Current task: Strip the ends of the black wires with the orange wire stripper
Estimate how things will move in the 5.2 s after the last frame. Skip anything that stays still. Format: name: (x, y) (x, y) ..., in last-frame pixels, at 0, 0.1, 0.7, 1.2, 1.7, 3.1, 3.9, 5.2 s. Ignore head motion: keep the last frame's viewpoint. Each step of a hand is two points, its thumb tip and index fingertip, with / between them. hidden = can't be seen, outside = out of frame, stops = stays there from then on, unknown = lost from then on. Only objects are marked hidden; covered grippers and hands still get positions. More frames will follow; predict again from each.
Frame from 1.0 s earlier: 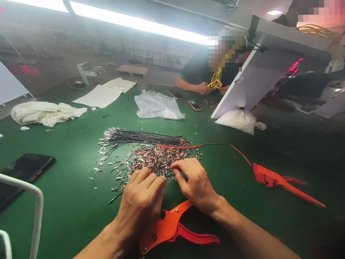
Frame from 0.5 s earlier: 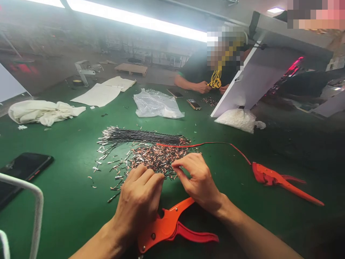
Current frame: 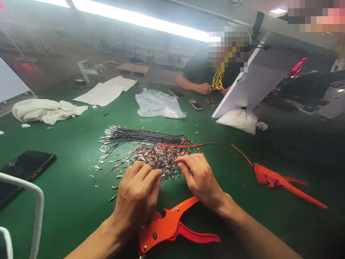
single thin black wire: hidden hidden hidden hidden hidden (184, 162) (180, 155) (177, 169)
left hand: (159, 175)/(161, 175) (152, 168)/(154, 167) (132, 163)/(146, 157) (135, 162)/(146, 155) (135, 163)/(146, 155) (145, 161)/(148, 143) (145, 161)/(150, 154) (159, 171)/(163, 169)
right hand: (181, 163)/(176, 163) (182, 163)/(176, 162) (182, 156)/(179, 157) (168, 130)/(168, 128) (164, 134)/(165, 131) (203, 165)/(198, 167) (209, 156)/(206, 155) (188, 173)/(186, 172)

